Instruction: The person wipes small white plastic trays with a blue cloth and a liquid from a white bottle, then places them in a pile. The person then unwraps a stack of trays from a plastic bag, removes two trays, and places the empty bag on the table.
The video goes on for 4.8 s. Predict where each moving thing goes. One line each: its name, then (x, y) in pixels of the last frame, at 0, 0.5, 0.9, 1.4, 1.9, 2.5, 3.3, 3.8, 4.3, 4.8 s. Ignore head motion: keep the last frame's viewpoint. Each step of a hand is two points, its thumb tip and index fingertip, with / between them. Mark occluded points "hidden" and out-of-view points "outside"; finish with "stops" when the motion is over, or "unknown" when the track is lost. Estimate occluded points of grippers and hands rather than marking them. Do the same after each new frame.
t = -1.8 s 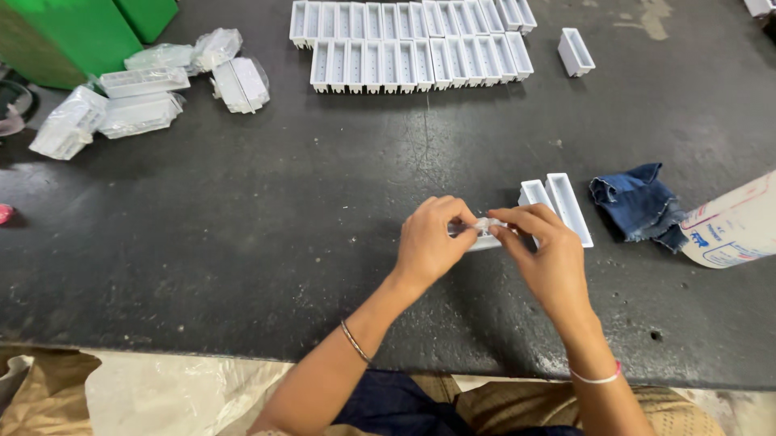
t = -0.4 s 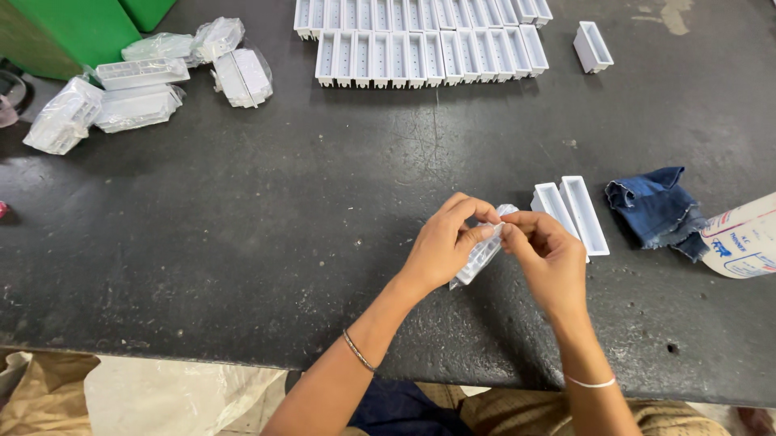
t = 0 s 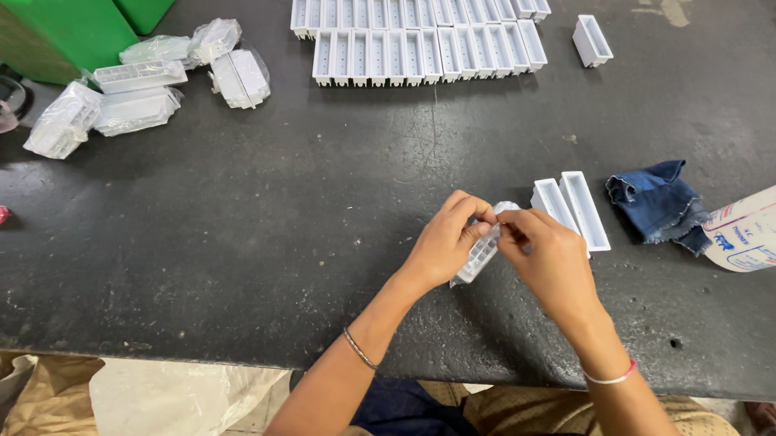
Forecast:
right hand: (502, 234)/(503, 217) (501, 226)/(505, 215) (504, 222)/(504, 216) (510, 227)/(507, 213) (497, 226)/(499, 213) (483, 236)/(492, 225) (495, 234)/(503, 222) (494, 240)/(498, 233) (482, 244)/(492, 230) (507, 225)/(503, 222)

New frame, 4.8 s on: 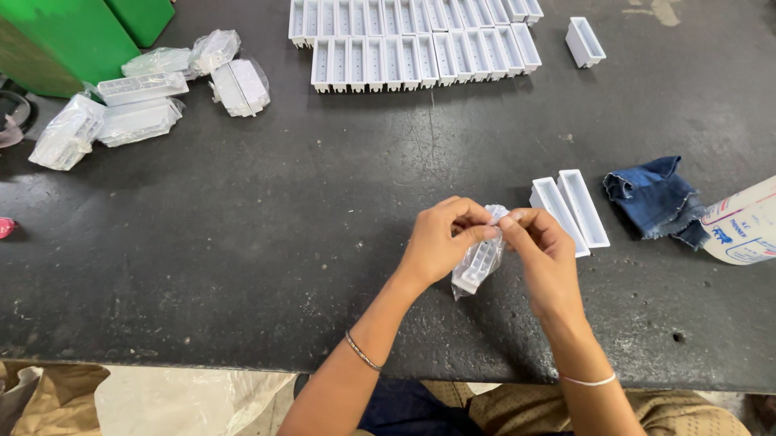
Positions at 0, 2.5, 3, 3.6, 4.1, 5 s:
clear plastic bag: (479, 253) (499, 240) (478, 237) (477, 235) (489, 241) (476, 248)
white plastic tray: (477, 258) hidden (480, 240) (479, 238) (490, 246) (473, 256)
white plastic tray: (483, 262) hidden (476, 251) (474, 248) (487, 255) (473, 267)
left hand: (494, 234)/(487, 223) (507, 217)/(500, 217) (471, 201)/(475, 203) (467, 197)/(463, 196) (497, 238)/(485, 226) (476, 222)/(453, 230)
right hand: (508, 222)/(504, 220) (502, 220)/(510, 217) (503, 244)/(514, 233) (505, 236)/(510, 225) (513, 231)/(518, 220) (512, 263)/(512, 242)

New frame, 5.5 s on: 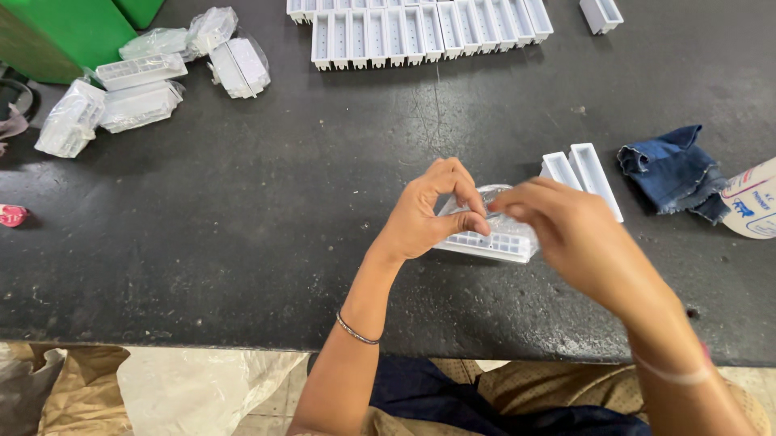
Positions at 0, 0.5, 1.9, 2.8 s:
clear plastic bag: (489, 226) (490, 208) (461, 181) (462, 200)
white plastic tray: (487, 241) (488, 222) (539, 197) (538, 183)
white plastic tray: (484, 251) (483, 236) (432, 196) (499, 208)
left hand: (488, 233)/(475, 216) (473, 248)/(465, 172) (401, 157)/(421, 158) (401, 157)/(416, 157)
right hand: (515, 219)/(502, 207) (507, 226)/(502, 150) (535, 223)/(555, 216) (495, 217)/(511, 191)

